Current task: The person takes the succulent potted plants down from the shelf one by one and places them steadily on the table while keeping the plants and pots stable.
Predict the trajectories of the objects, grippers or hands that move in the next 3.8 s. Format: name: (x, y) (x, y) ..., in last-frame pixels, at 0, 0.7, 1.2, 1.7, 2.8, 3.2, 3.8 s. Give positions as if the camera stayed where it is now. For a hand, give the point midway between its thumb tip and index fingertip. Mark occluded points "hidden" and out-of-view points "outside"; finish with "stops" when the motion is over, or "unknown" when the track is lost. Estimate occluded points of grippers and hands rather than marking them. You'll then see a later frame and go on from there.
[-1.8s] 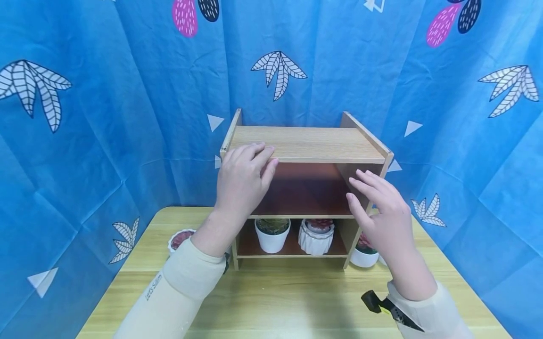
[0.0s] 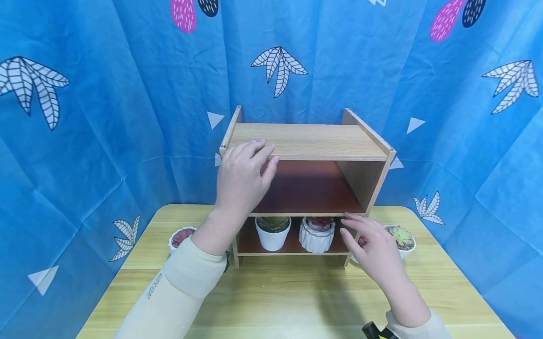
right hand: (339, 227) (332, 231) (330, 228) (326, 226) (318, 224) stops

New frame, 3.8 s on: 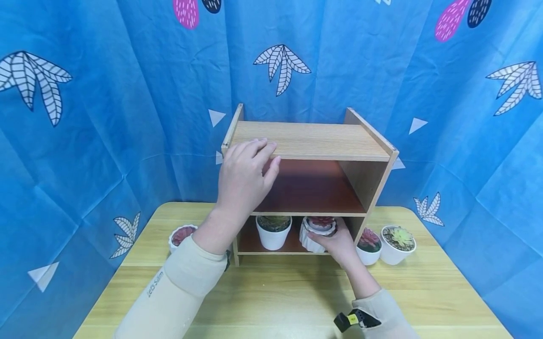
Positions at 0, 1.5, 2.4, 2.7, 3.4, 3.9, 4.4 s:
red succulent in a white ribbed pot: (318, 234) (325, 241) (339, 250) (345, 251) (357, 253) (363, 252) (374, 252)
right hand: (317, 223) (323, 233) (336, 242) (341, 243) (354, 244) (360, 244) (374, 245)

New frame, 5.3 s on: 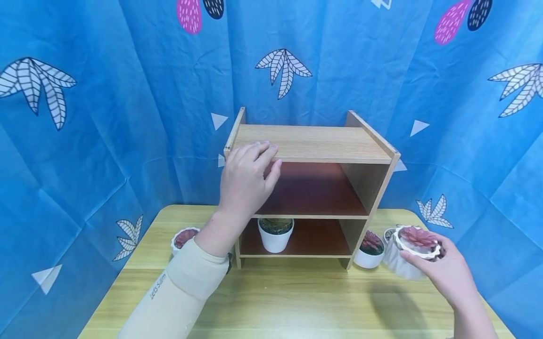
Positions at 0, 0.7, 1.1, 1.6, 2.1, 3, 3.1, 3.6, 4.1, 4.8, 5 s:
red succulent in a white ribbed pot: (411, 251) (429, 244) (438, 239) (443, 238) (444, 236) (442, 241) (442, 241) (439, 247) (435, 251) (431, 255) (431, 256)
right hand: (414, 243) (434, 235) (443, 233) (449, 231) (450, 230) (447, 235) (447, 236) (444, 244) (440, 247) (437, 252) (437, 252)

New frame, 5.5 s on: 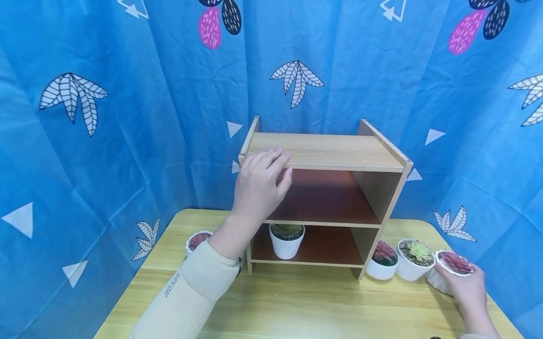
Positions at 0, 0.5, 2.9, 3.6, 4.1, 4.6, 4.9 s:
right hand: (455, 266) (453, 264) (446, 249) (419, 227) (400, 210) (387, 197) (372, 185)

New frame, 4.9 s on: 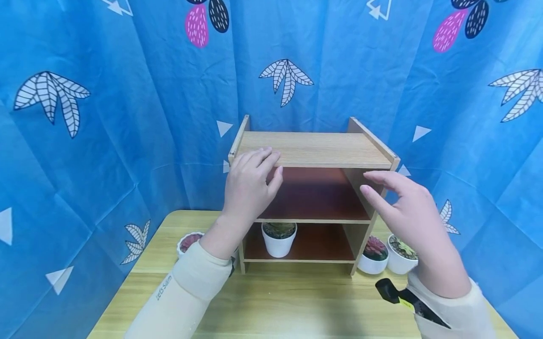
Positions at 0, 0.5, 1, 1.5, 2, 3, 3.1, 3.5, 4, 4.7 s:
right hand: (362, 182) (335, 167) (321, 163) stops

